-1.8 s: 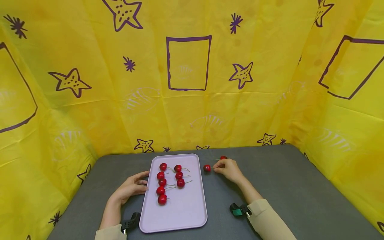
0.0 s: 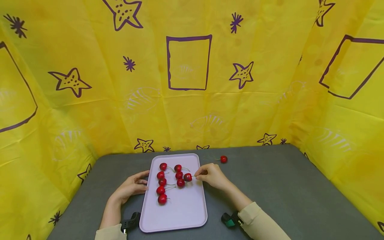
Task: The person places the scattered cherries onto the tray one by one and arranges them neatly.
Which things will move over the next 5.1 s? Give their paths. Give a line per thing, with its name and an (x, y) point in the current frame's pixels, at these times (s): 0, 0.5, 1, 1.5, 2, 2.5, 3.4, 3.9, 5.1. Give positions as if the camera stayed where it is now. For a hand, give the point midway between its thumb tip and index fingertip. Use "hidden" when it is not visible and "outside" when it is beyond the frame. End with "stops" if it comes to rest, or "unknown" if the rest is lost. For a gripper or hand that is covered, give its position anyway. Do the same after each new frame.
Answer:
dark red cherry with stem: (188, 177) (182, 183) (179, 188) (179, 191) stops
right hand: (193, 179) (188, 184) (185, 189) (184, 192) (185, 192) (185, 192) (190, 183) (199, 172) (211, 157)

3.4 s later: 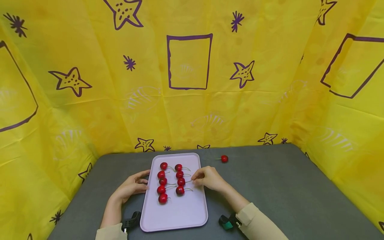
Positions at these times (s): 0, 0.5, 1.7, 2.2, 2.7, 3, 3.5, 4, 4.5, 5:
red cherry with stem: (224, 159) (224, 159) hidden hidden hidden hidden hidden (212, 160) (205, 162) (196, 170)
right hand: (191, 183) (199, 171) (212, 157) (212, 157) (212, 158) (214, 157) (216, 155) (214, 154) (209, 157) (202, 163)

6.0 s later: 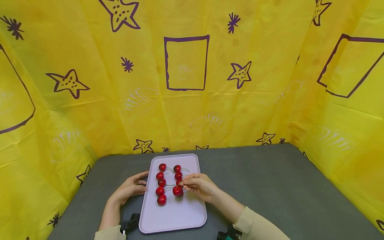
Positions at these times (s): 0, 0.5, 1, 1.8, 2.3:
red cherry with stem: (178, 191) (175, 196) (180, 199) (182, 199) (185, 199)
right hand: (181, 182) (178, 188) (180, 189) (187, 194) (189, 197)

